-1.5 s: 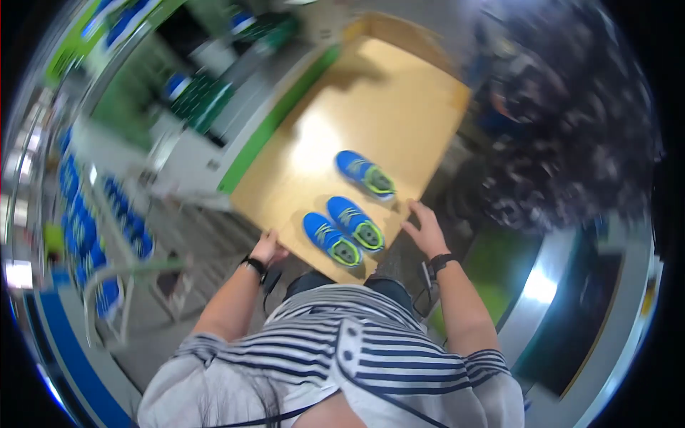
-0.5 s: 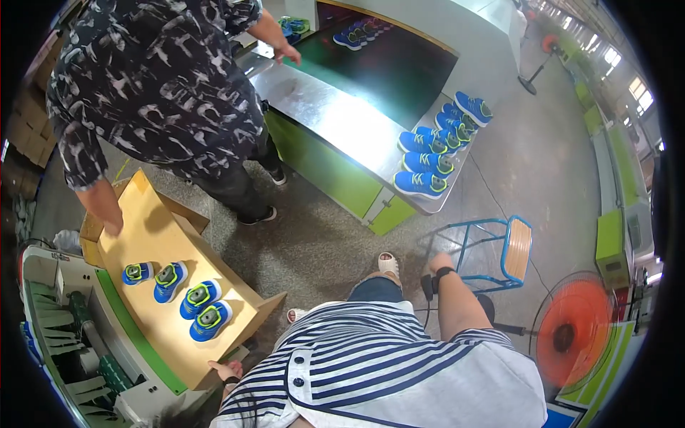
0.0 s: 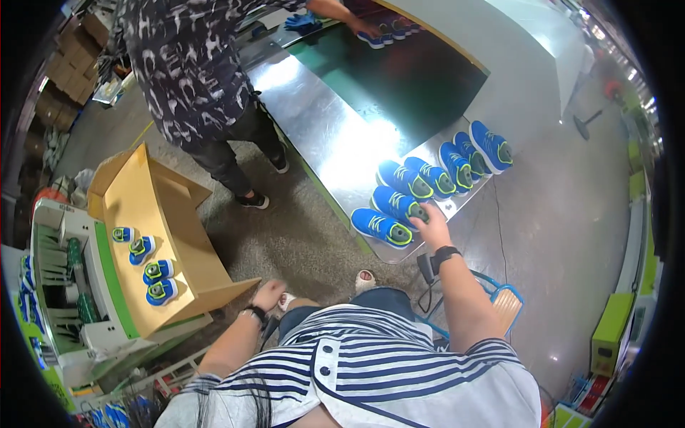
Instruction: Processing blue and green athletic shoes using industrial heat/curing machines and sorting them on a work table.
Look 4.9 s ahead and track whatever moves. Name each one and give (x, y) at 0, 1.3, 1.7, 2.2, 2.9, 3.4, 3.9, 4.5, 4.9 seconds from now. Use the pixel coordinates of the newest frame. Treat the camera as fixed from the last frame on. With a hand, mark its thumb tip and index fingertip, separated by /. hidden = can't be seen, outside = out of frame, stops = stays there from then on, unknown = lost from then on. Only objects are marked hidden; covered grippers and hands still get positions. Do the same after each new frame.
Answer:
blue and green sneaker: (381, 227) (364, 208) (289, 246) (134, 344) (120, 334) stops
blue and green sneaker: (399, 205) (392, 198) (329, 236) (138, 319) (124, 313) stops
blue and green sneaker: (405, 180) (406, 182) (407, 199) (283, 229) (116, 266) (98, 289) (73, 291) (43, 317) (43, 317)
blue and green sneaker: (430, 177) (428, 176) (425, 187) (293, 213) (104, 250) (97, 273) (69, 254) (39, 276) (39, 276)
left hand: (286, 285)/(287, 288) (410, 221)/(380, 205) (338, 255)/(310, 236) (146, 319)/(142, 330) (126, 310)/(121, 317) (105, 277)/(115, 287) (84, 288)/(87, 299) (65, 320)/(68, 338) (104, 293)/(107, 292)
right hand: (412, 220)/(420, 206) (414, 203)/(423, 175) (418, 203)/(428, 179) (412, 204)/(426, 188) (145, 255)/(127, 229) (117, 275)/(103, 264) (81, 247)/(75, 236) (43, 253)/(39, 233) (97, 204)/(96, 192)

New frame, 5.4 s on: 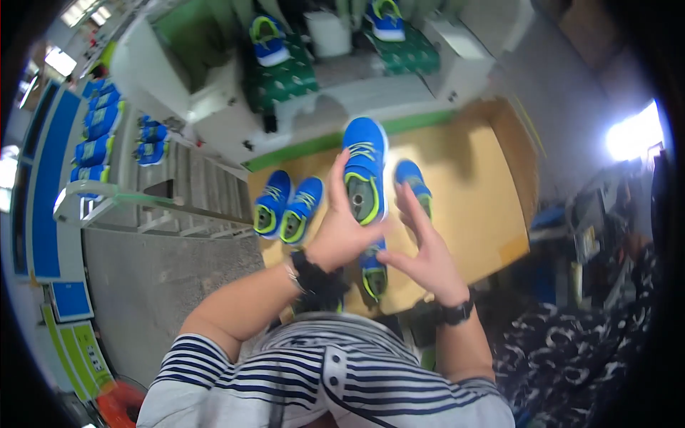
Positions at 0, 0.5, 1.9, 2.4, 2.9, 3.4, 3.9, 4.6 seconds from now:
blue and green sneaker: (374, 270) (374, 270) (374, 270) (374, 270) (376, 259) (415, 283) (451, 79) (392, 25)
blue and green sneaker: (365, 171) (291, 67) (286, 37) (286, 37) (286, 37) (286, 37) hidden hidden
blue and green sneaker: (413, 187) (426, 165) (378, 17) (378, 17) (378, 17) (378, 17) (378, 17) hidden
blue and green sneaker: hidden hidden (445, 197) (445, 197) (445, 197) (440, 184) (295, 55) (272, 53)
left hand: (380, 215)/(344, 153) (310, 90)/(270, 60) unknown
right hand: (398, 235)/(428, 184) (429, 181)/(456, 154) (397, 266)/(396, 258) (410, 265)/(411, 259) (368, 284)/(386, 253) (401, 305)/(430, 283) (444, 108)/(485, 85) (388, 310)/(400, 275)

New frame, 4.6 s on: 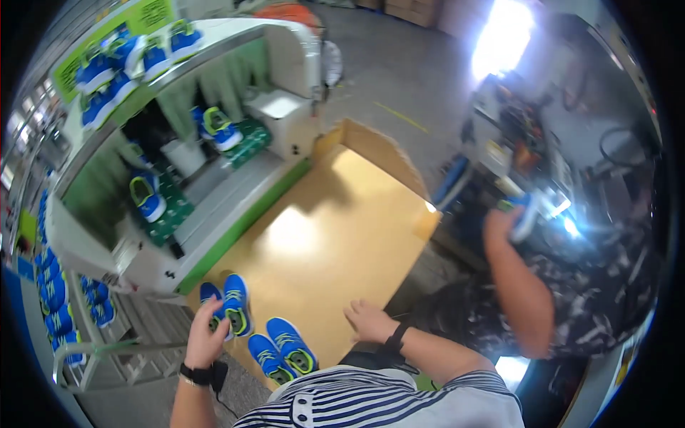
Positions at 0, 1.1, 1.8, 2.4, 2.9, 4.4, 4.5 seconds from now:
blue and green sneaker: (270, 358) (274, 357) (274, 352) (190, 239) (136, 160) stops
blue and green sneaker: (291, 346) (291, 346) (292, 345) (251, 195) (185, 136) stops
blue and green sneaker: (237, 304) (237, 304) (237, 304) (237, 304) (237, 304) (158, 190) (155, 187)
blue and green sneaker: hidden (339, 217) (339, 217) (339, 217) (339, 217) (228, 130) (226, 127)
left hand: (229, 322)/(222, 304) (296, 366)/(272, 336) (301, 369)/(266, 349) (185, 244)/(189, 230) (186, 241)/(166, 220) (169, 200)/(144, 186) (171, 196)/(149, 184)
right hand: (355, 339)/(344, 308) (369, 339)/(357, 315) (316, 366)/(305, 325) (283, 197)/(286, 166) (275, 163)/(278, 138) (240, 145)/(247, 112) (241, 143)/(248, 111)

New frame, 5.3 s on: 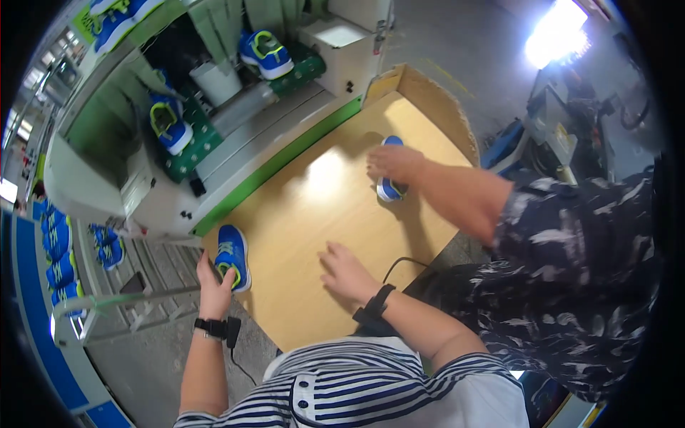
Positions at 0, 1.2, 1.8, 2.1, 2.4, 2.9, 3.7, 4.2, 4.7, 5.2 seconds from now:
blue and green sneaker: (231, 258) (246, 255) stops
blue and green sneaker: hidden hidden outside outside outside outside outside outside (280, 421) (228, 379)
blue and green sneaker: hidden hidden outside outside outside outside outside outside (308, 414) (255, 373)
blue and green sneaker: hidden hidden hidden hidden hidden hidden outside outside outside (359, 370)
blue and green sneaker: hidden hidden outside outside outside outside outside outside outside (390, 356)
left hand: (229, 272)/(205, 252) (257, 296)/(241, 262) (263, 257)/(253, 222) (263, 248)/(252, 219) (310, 312)/(318, 302) outside outside outside outside/(287, 402) (245, 394)/(231, 361)
right hand: (325, 276)/(322, 251) (337, 282)/(328, 250) (323, 400)/(336, 399) (310, 424)/(318, 425) outside outside outside outside outside (364, 380)/(388, 362)

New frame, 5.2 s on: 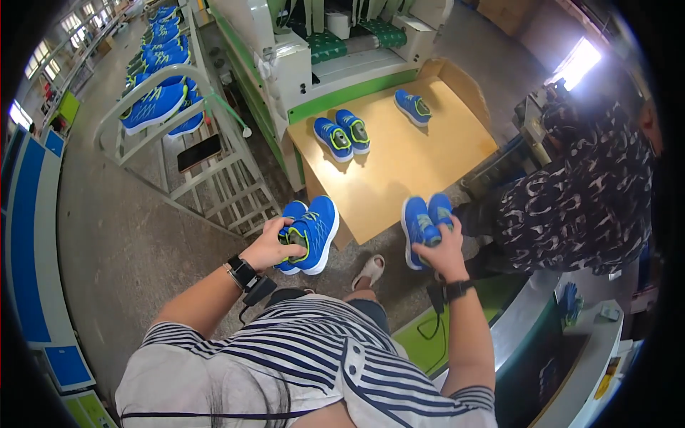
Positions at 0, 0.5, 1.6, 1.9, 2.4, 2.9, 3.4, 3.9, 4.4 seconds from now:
blue and green sneaker: (291, 230) (365, 169) (326, 30) (321, 24) (321, 24) (321, 24) (321, 24) hidden hidden
blue and green sneaker: (317, 233) (389, 180) (394, 16) (382, 10) (382, 10) (382, 10) (382, 10) (382, 10) hidden
blue and green sneaker: (417, 229) (409, 152) (407, 152) (407, 152) (407, 152) (379, 163) stops
blue and green sneaker: (441, 217) (427, 139) (426, 142) (426, 142) (426, 142) (399, 151) stops
blue and green sneaker: (412, 107) (412, 107) (412, 107) (412, 107) (412, 107) (412, 107) (393, 115) (384, 114) (301, 36)
blue and green sneaker: hidden hidden hidden hidden hidden (426, 109) (426, 109) (424, 96) (372, 18)
left hand: (304, 250)/(292, 222) (386, 199)/(364, 175) (335, 36)/(309, 18) (333, 46)/(310, 28) (354, 163)/(350, 138) (383, 177)/(373, 158) (381, 139)/(373, 130) (390, 112)/(372, 107) (316, 28)/(297, 25)
right hand: (417, 248)/(437, 231) (411, 166)/(421, 149) (395, 24)/(402, 15) (392, 51)/(393, 39) (433, 174)/(442, 165) (405, 170)/(406, 160) (396, 129)/(403, 122) (426, 105)/(435, 90) (375, 29)/(380, 11)

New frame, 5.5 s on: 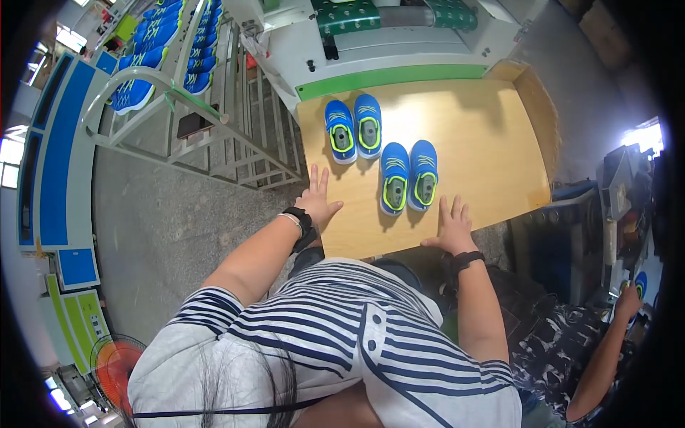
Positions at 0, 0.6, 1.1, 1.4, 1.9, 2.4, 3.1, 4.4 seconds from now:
blue and green sneaker: (394, 178) (394, 178) (394, 178) (394, 178) (394, 178) (394, 178) (369, 204) (345, 197)
blue and green sneaker: (423, 174) (423, 174) (423, 174) (423, 174) (423, 174) (422, 174) (400, 206) (375, 197)
blue and green sneaker: hidden (467, 119) (467, 119) (467, 119) (425, 107) (391, 108) stops
right hand: (426, 246)/(444, 197) (424, 245)/(442, 199) (427, 237)/(440, 202) (459, 177)/(479, 162) (424, 121)/(442, 112) (413, 175)/(426, 150) (396, 228)/(406, 196) (403, 146)/(415, 128)

